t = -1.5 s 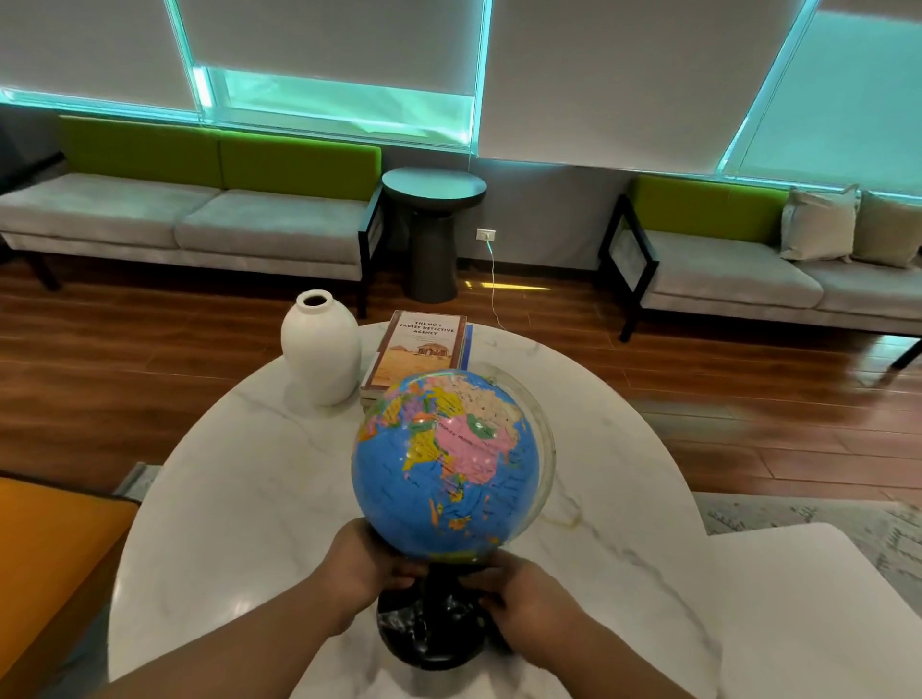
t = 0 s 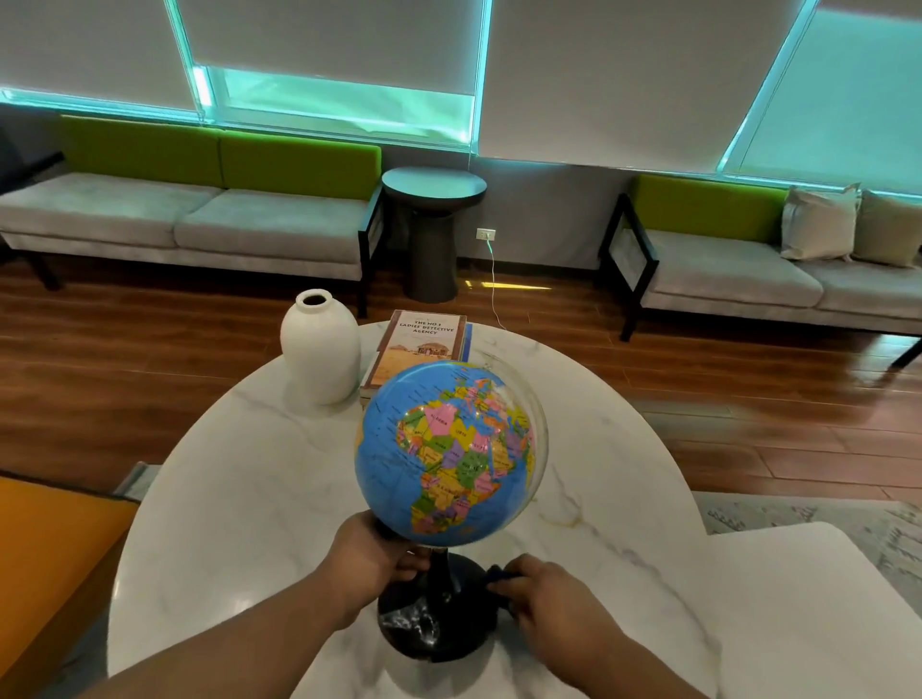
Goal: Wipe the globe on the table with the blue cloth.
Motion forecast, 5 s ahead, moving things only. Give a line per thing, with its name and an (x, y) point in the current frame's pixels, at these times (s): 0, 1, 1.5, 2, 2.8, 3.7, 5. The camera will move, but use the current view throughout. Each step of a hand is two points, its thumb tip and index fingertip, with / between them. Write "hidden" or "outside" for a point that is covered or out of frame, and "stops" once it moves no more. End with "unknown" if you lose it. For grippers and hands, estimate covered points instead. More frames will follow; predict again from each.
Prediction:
blue globe on black stand: (447, 478) (462, 474) (455, 455) (462, 452) (463, 453) (459, 459) (428, 485)
dark blue cloth: (497, 584) (491, 577) (488, 573) hidden hidden hidden (459, 583)
left hand: (417, 533)/(417, 529) (432, 528)/(432, 529) (436, 508)/(433, 517) (440, 505)/(437, 517) (442, 501)/(438, 511) (439, 515)/(434, 520) (409, 574)/(406, 545)
right hand: (503, 598)/(476, 578) (472, 627)/(443, 618) (491, 585)/(463, 561) (436, 610)/(399, 603) (470, 592)/(438, 567) (439, 610)/(404, 592) (451, 595)/(429, 576)

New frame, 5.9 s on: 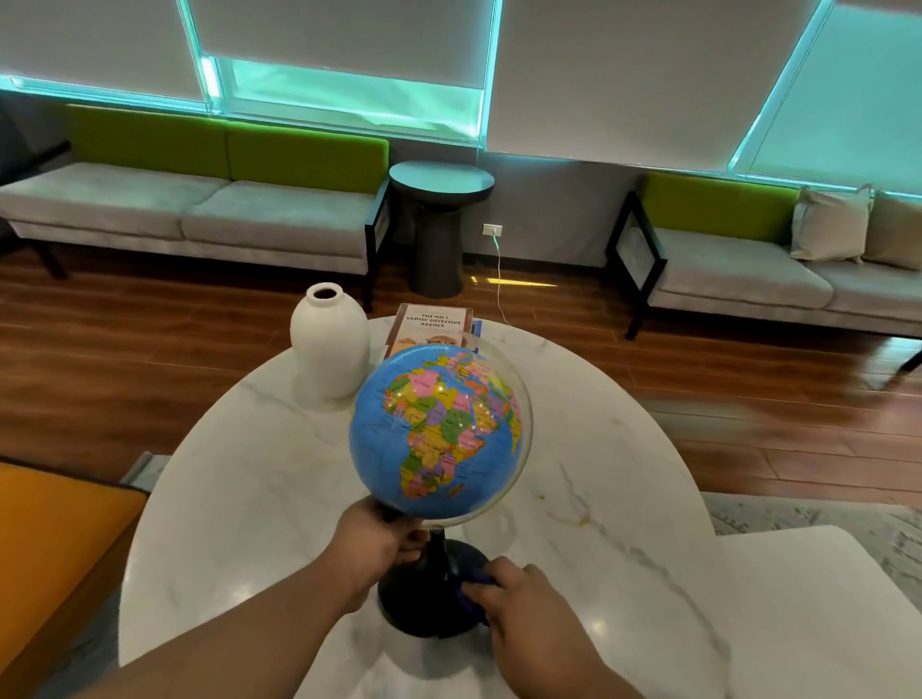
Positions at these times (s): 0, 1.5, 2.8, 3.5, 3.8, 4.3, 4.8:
blue globe on black stand: (436, 458) (456, 458) (500, 491) (518, 502) (514, 510) (506, 506) (509, 520)
dark blue cloth: hidden (479, 557) (516, 628) (545, 623) (546, 623) (550, 625) (559, 642)
left hand: (420, 517)/(415, 513) (444, 517)/(438, 518) (480, 538)/(479, 553) (495, 563)/(517, 553) (475, 564)/(472, 562) (469, 564)/(476, 563) (473, 581)/(477, 576)
right hand: (470, 600)/(445, 572) (481, 567)/(464, 551) (482, 527)/(477, 565) (519, 546)/(517, 573) (519, 557)/(515, 572) (526, 562)/(526, 581) (540, 583)/(541, 599)

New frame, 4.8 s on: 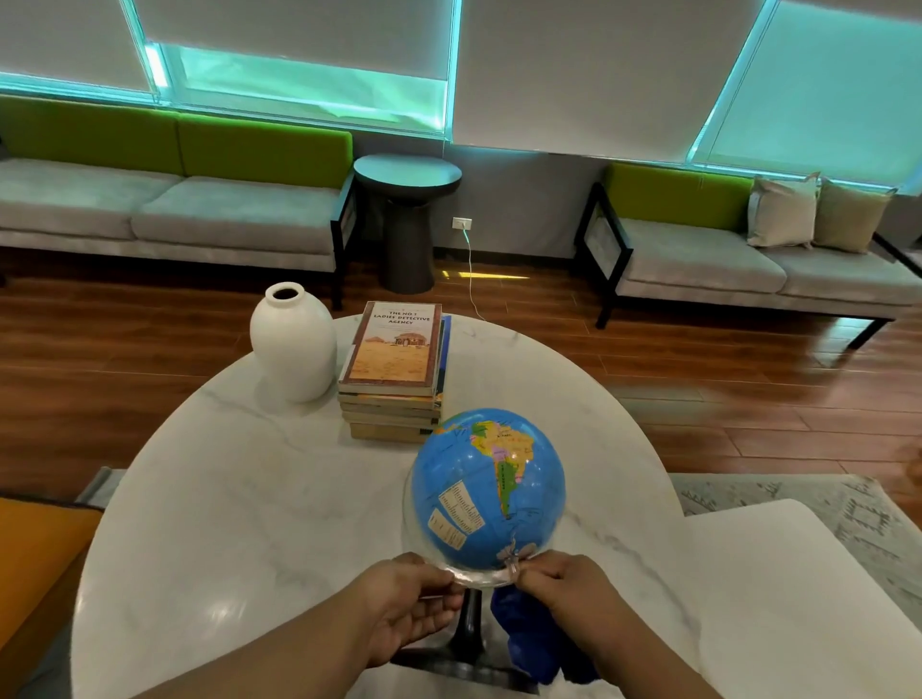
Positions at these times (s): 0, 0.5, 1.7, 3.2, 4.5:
blue globe on black stand: (484, 516) (494, 476) (454, 494) (482, 527) (494, 365)
dark blue cloth: (536, 634) (529, 586) (449, 610) (525, 638) (560, 560)
left hand: (449, 580)/(454, 574) (459, 538)/(447, 509) (419, 544)/(408, 540) (401, 562)/(415, 553) (416, 354)/(424, 350)
right hand: (516, 577)/(518, 593) (523, 554)/(503, 545) (462, 626)/(423, 628) (500, 582)/(502, 589) (557, 521)/(547, 506)

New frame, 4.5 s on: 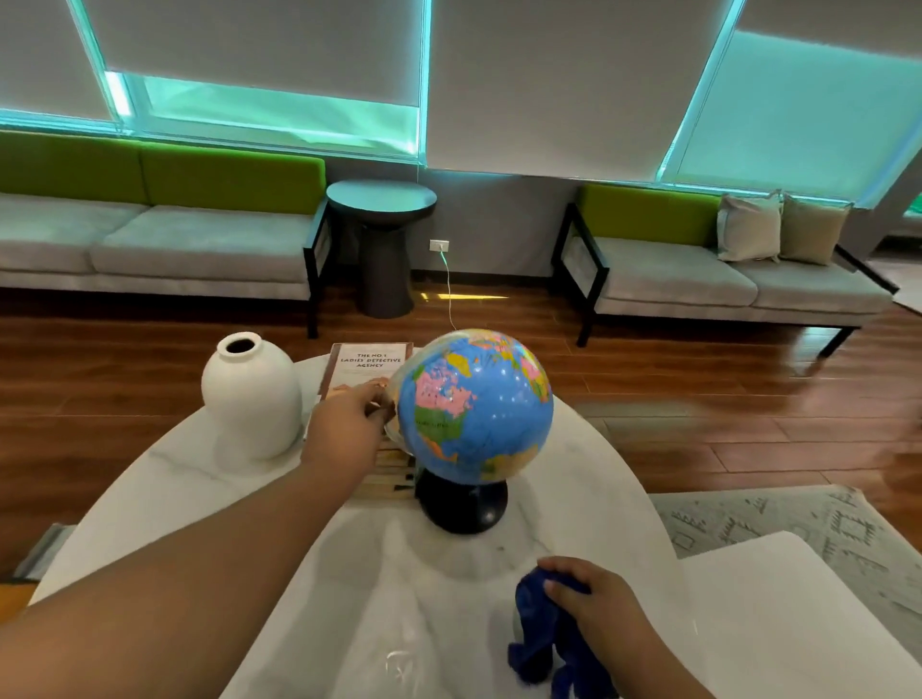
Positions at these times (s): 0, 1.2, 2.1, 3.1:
blue globe on black stand: (471, 421) (499, 380) stops
dark blue cloth: (552, 634) (514, 584) (519, 607) (555, 631)
left hand: (386, 408)/(395, 404) (418, 414)/(425, 375) (381, 439)/(395, 401) (412, 507)/(418, 485)
right hand: (547, 587)/(535, 569) (507, 541)/(495, 526) (512, 561)/(498, 545) (553, 580)/(541, 553)

